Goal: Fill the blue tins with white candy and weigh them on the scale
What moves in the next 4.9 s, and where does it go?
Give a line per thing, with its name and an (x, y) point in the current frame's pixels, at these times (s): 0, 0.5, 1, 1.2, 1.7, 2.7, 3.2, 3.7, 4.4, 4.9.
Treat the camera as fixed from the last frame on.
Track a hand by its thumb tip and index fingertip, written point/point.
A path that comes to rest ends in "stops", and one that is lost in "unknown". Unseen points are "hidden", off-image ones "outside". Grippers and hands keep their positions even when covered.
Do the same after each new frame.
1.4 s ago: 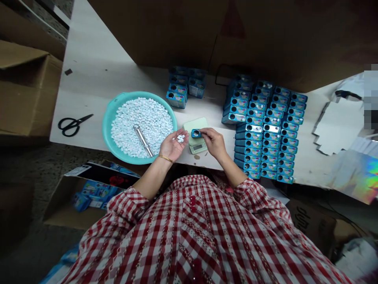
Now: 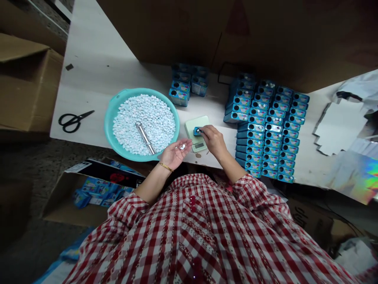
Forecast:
handful of white candies: hidden hidden hidden hidden hidden hidden (147, 134) (151, 137) (156, 139) (167, 137)
left hand: (180, 142)/(185, 138) (176, 159)/(184, 155) (178, 150)/(183, 148) (178, 152)/(182, 149) (169, 154)/(182, 153) (169, 128)/(166, 127) (142, 127)/(145, 128) unknown
right hand: (200, 135)/(196, 132) (180, 170)/(176, 168) (198, 134)/(196, 134) (196, 139)/(192, 137) (180, 170)/(178, 170) (213, 147)/(208, 144) (206, 137)/(199, 131) (158, 146)/(155, 141) (159, 138)/(156, 137) (198, 133)/(195, 132)

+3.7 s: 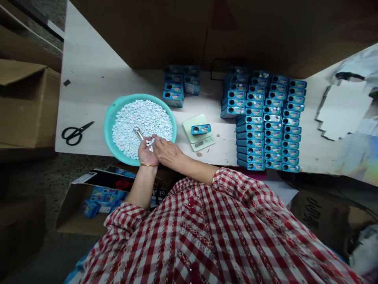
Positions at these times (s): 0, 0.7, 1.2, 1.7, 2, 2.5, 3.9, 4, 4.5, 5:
blue candy tin: (233, 111) (233, 111) (233, 111) (233, 111) (233, 111) (233, 111) (232, 112) (233, 113) (196, 131) (191, 98)
handful of white candies: (149, 140) (155, 142) (165, 139) (164, 148) (162, 153) (168, 151) (161, 150) (162, 150) (169, 152) (169, 163)
right hand: (156, 148)/(154, 144) (157, 141)/(154, 140) (195, 132)/(193, 131) (165, 160)/(162, 157) (167, 159)/(166, 159) (173, 152)/(171, 154) (231, 115)/(231, 112) (231, 116)/(231, 114) (193, 138)/(189, 136) (174, 160)/(170, 159)

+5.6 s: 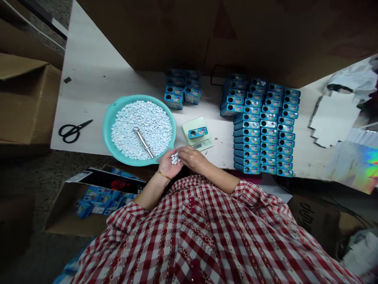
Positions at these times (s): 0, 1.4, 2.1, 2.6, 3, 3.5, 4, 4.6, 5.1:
blue candy tin: (233, 110) (230, 109) (197, 135) stops
handful of white candies: (175, 159) (161, 154) (167, 161) (168, 164) (171, 157) (169, 166) (174, 162) (170, 158) (172, 169)
left hand: (176, 151)/(179, 147) (160, 148)/(163, 146) (166, 152)/(173, 146) (168, 156)/(171, 151) (171, 148)/(177, 144) (171, 155)/(179, 150) (176, 152)/(182, 147) (171, 149)/(177, 145) (175, 162)/(175, 165)
right hand: (178, 160)/(176, 160) (230, 113)/(229, 113) (172, 160)/(167, 156) (173, 161)/(170, 159) (194, 137)/(190, 137) (172, 167)/(170, 165) (177, 161)/(173, 160) (201, 135)/(196, 134) unknown

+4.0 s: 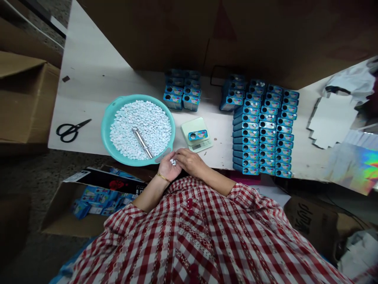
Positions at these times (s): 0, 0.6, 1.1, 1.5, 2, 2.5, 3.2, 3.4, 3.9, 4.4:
handful of white candies: (173, 162) (169, 158) (170, 170) (176, 167) (184, 199) (182, 226) (165, 242) (164, 243) (158, 243) (157, 244)
left hand: (175, 152)/(181, 148) (170, 149)/(176, 145) (174, 162)/(174, 165) (180, 162)/(182, 162) (183, 192)/(184, 194) (181, 219)/(179, 216) (164, 237)/(162, 232) (163, 238)/(161, 233) (157, 237)/(156, 238) (155, 235)/(154, 236)
right hand: (175, 161)/(172, 160) (200, 135)/(195, 134) unknown

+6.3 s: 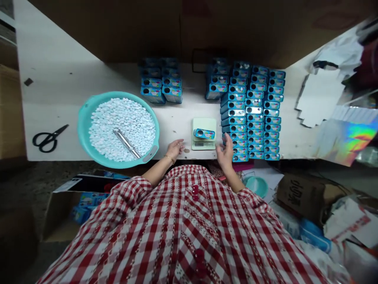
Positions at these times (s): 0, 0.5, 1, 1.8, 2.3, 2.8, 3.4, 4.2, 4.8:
blue candy tin: (204, 134) (203, 132) (176, 114) (205, 131) (205, 131) (205, 131) (205, 131) (185, 122) (152, 102)
handful of white candies: hidden hidden (160, 156) (174, 159) (182, 161) (178, 156) hidden hidden hidden
left hand: (182, 144)/(182, 139) (162, 145)/(162, 145) (162, 151)/(162, 147) (180, 148)/(188, 146) (181, 154)/(185, 153) (178, 149)/(183, 148) (165, 145)/(164, 143) (135, 137)/(134, 133) (106, 130)/(108, 134)
right hand: (216, 145)/(224, 133) (206, 139)/(207, 126) (184, 120)/(179, 111) (186, 158)/(179, 156) (188, 158)/(184, 159) (207, 134)/(202, 131) (213, 139)/(216, 127) (187, 125)/(186, 116) (213, 92)/(213, 90)

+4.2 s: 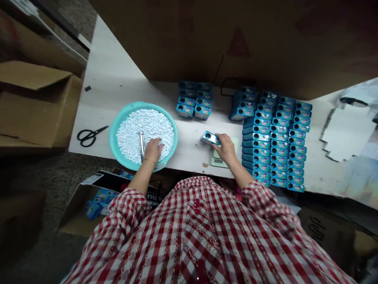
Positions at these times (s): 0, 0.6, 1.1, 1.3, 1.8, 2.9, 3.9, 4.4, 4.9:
blue candy tin: (211, 139) (183, 117) stops
blue candy tin: (242, 113) (242, 112) (229, 149) (230, 151) (233, 151) stops
handful of white candies: hidden hidden hidden (151, 138) (174, 150) (217, 149) (191, 163) (185, 165) (200, 163)
left hand: (162, 145)/(162, 142) (142, 136)/(143, 140) (163, 133)/(159, 129) (149, 128)/(149, 130) (172, 141)/(175, 145) (216, 143)/(220, 142) (190, 159)/(192, 157) (185, 160)/(188, 158) (200, 158)/(204, 157)
right hand: (213, 143)/(213, 134) (240, 116)/(239, 114) (232, 153)/(230, 152) (230, 157)/(230, 150) (182, 167)/(177, 162) (222, 157)/(217, 155) (199, 178)/(195, 176) (218, 172)/(217, 170) (229, 158)/(226, 156)

